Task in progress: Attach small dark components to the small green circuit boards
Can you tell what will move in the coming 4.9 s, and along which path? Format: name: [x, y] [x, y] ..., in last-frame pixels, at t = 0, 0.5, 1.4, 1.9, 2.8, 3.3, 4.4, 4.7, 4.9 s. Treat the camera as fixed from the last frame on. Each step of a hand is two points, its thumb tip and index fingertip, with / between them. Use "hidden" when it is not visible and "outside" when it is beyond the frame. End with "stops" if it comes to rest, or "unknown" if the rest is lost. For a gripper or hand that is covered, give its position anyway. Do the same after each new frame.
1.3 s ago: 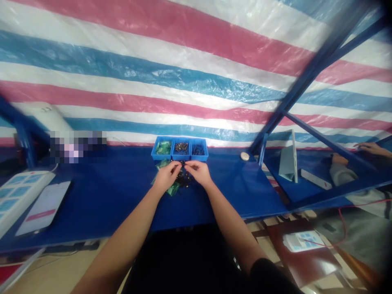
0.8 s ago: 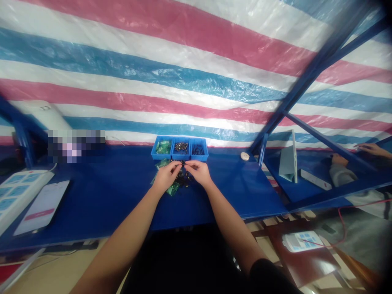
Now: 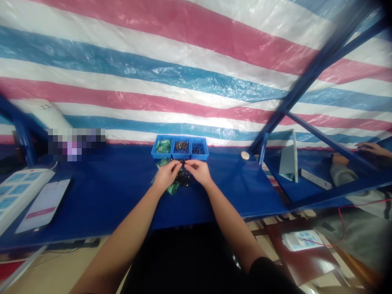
small dark component: [183, 163] [183, 163] [183, 163] [183, 164] [183, 165] [182, 164] [200, 154] hidden hidden
right hand: [186, 166]/[185, 163] [186, 166]/[185, 163] [185, 167]/[185, 164] [186, 166]/[185, 164] [185, 168]/[183, 166] [187, 166]/[185, 164] [202, 157]/[200, 156] [191, 173]/[189, 172] [192, 171]/[186, 170]

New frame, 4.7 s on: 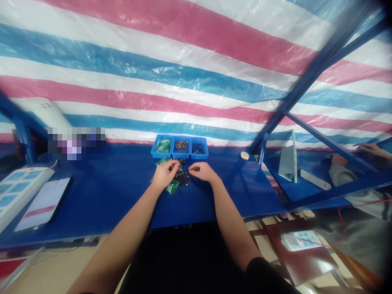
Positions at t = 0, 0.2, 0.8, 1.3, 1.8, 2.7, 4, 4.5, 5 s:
right hand: [191, 173]/[189, 171] [192, 171]/[186, 170] [190, 165]/[188, 165] [187, 166]/[185, 165] stops

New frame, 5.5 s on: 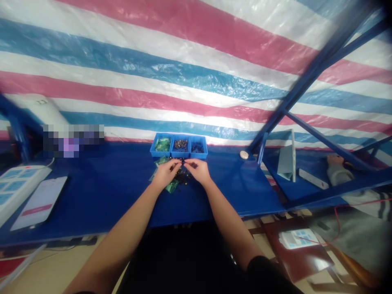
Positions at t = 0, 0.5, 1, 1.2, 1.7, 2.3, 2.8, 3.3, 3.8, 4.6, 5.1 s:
small dark component: [183, 162] [198, 152] [206, 153] [202, 150] hidden hidden hidden hidden hidden hidden hidden
small dark component: hidden hidden hidden hidden hidden hidden [184, 169] [189, 162] [182, 161] stops
right hand: [186, 165]/[185, 162] [198, 158]/[198, 155] [207, 156]/[207, 154] [204, 155]/[203, 150] [192, 168]/[188, 166] [189, 169]/[187, 169] [190, 170]/[184, 169] [191, 164]/[189, 164] [186, 165]/[184, 162] stops

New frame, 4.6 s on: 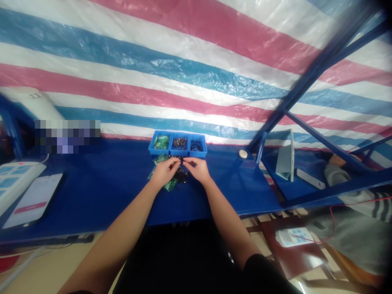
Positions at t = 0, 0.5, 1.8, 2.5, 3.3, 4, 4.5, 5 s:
small dark component: [182, 159] [182, 159] [182, 159] [182, 159] [183, 159] [185, 159] [205, 149] hidden
right hand: [185, 163]/[184, 159] [184, 163]/[184, 160] [185, 163]/[184, 160] [185, 163]/[184, 160] [185, 162]/[184, 161] [185, 162]/[185, 162] [206, 153]/[206, 149] [188, 174]/[186, 172]

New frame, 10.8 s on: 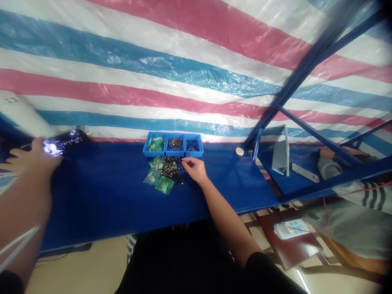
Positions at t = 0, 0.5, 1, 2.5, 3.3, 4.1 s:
right hand: [184, 163]/[182, 161] [188, 157]/[188, 155] [185, 167]/[182, 166] [181, 165]/[180, 162] stops

